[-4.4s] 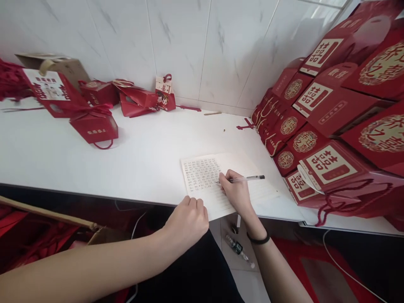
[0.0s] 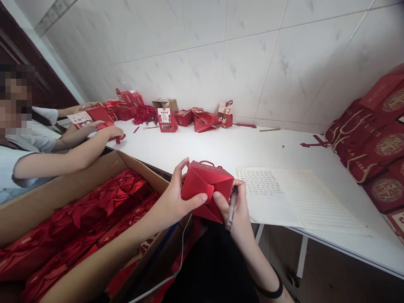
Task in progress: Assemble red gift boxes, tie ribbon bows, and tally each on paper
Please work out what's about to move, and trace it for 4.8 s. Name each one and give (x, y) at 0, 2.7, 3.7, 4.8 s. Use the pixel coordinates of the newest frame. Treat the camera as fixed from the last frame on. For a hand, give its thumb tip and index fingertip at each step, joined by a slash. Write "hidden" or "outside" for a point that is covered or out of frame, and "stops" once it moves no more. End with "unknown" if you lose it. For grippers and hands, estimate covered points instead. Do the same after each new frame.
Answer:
red gift box with ribbon bow: (207, 190) (218, 151) (214, 154) (212, 154)
clear pen with black grip: (232, 209) (256, 194) (247, 189) (225, 192)
right hand: (218, 190)/(229, 188) (244, 196)/(249, 169) (227, 167)/(244, 162) (217, 174)/(219, 175)

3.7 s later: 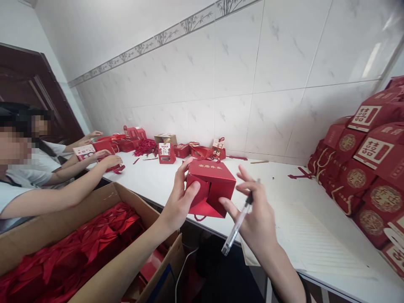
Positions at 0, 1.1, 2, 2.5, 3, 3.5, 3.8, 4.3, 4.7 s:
red gift box with ribbon bow: (210, 188) (209, 188) (217, 196) (218, 194) (231, 191) (222, 184) (230, 183) (235, 183) (238, 178)
clear pen with black grip: (239, 221) (221, 226) (230, 236) (236, 234) (253, 234) (242, 225) (257, 224) (273, 205) (267, 198)
left hand: (198, 179)/(193, 158) (214, 183)/(208, 160) (221, 198)/(221, 169) (219, 194)/(221, 166) (215, 184)/(217, 158) (211, 169)/(214, 158) (223, 184)/(205, 152) (226, 195)/(218, 154) (226, 186)/(226, 173)
right hand: (221, 200)/(235, 195) (214, 207)/(215, 207) (218, 221)/(223, 222) (229, 219)/(229, 223) (235, 210)/(254, 198) (228, 196)/(246, 196) (240, 192)/(255, 192) (255, 179)/(260, 184) (254, 174)/(263, 182)

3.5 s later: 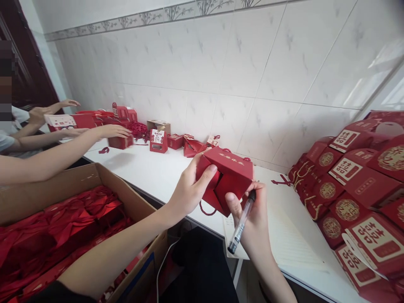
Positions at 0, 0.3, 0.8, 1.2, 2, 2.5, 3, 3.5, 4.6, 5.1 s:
red gift box with ribbon bow: (224, 179) (233, 180) (236, 180) (239, 176) (236, 176) (223, 201) (192, 192) (170, 216) (211, 212) (212, 211)
clear pen with black grip: (242, 221) (252, 221) (272, 205) (274, 198) (274, 192) (249, 244) (264, 245) (236, 249) (248, 208) (248, 226)
left hand: (216, 164)/(218, 154) (226, 180)/(212, 145) (226, 191)/(224, 149) (227, 182)/(226, 170) (221, 191)/(231, 181) (198, 175)/(217, 165) (190, 210)/(169, 168) (170, 237)/(155, 191) (211, 197)/(209, 199) (212, 196)/(210, 199)
right hand: (230, 192)/(245, 194) (242, 190)/(254, 191) (257, 179)/(257, 184) (256, 174)/(260, 183) (254, 172)/(257, 181) (235, 221)/(243, 221) (248, 227)/(259, 223) (223, 219)/(226, 221) (234, 199)/(236, 195) (228, 191)/(224, 199)

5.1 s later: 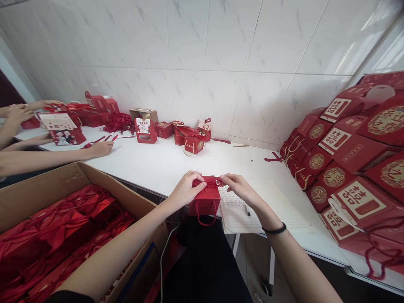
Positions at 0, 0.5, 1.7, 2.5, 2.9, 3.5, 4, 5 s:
red gift box with ribbon bow: (206, 196) (206, 197) (206, 196) (206, 196) (206, 196) (207, 195) (212, 196) (215, 196)
left hand: (205, 183)/(204, 185) (205, 186)/(204, 187) (205, 186)/(205, 186) (205, 185)/(205, 187) (205, 186)/(205, 188) (203, 178)/(206, 179) (202, 179)/(202, 183) (212, 188)/(210, 190)
right hand: (221, 175)/(218, 184) (216, 180)/(219, 180) (220, 171)/(222, 178) (224, 191)/(228, 203) (227, 193)/(233, 206) (194, 208)/(196, 204) (197, 195)/(194, 189) (193, 204)/(190, 207)

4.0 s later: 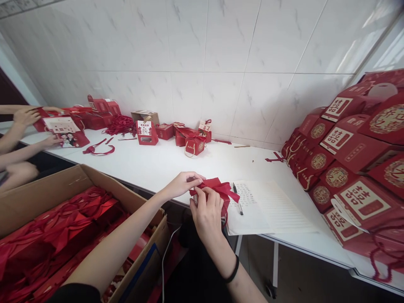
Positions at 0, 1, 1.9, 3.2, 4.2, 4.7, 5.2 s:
left hand: (203, 181)/(202, 184) (213, 189)/(211, 191) (211, 188)/(209, 191) (199, 185)/(198, 186) (206, 180)/(206, 183) (207, 184)/(208, 182) (206, 181)/(206, 186)
right hand: (198, 197)/(195, 191) (194, 206)/(191, 208) (227, 190)/(235, 203) (219, 178)/(224, 186) (220, 182)/(224, 190) unknown

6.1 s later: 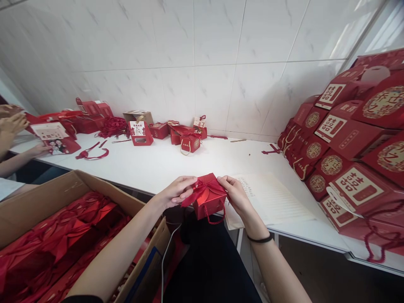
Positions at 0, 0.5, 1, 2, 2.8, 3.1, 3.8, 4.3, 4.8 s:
left hand: (199, 178)/(195, 188) (200, 180)/(192, 191) (195, 177)/(190, 186) (196, 178)/(192, 185) (209, 185)/(209, 187) (209, 185)/(209, 187) (210, 185)/(209, 187) (209, 184)/(209, 187) (199, 178)/(198, 173)
right hand: (218, 177)/(220, 185) (218, 178)/(222, 187) (222, 179)/(225, 180) (197, 202)/(192, 194) (198, 206)/(190, 204) (197, 214)/(190, 211) (225, 184)/(223, 193) (223, 187)/(231, 199) (239, 210)/(247, 223)

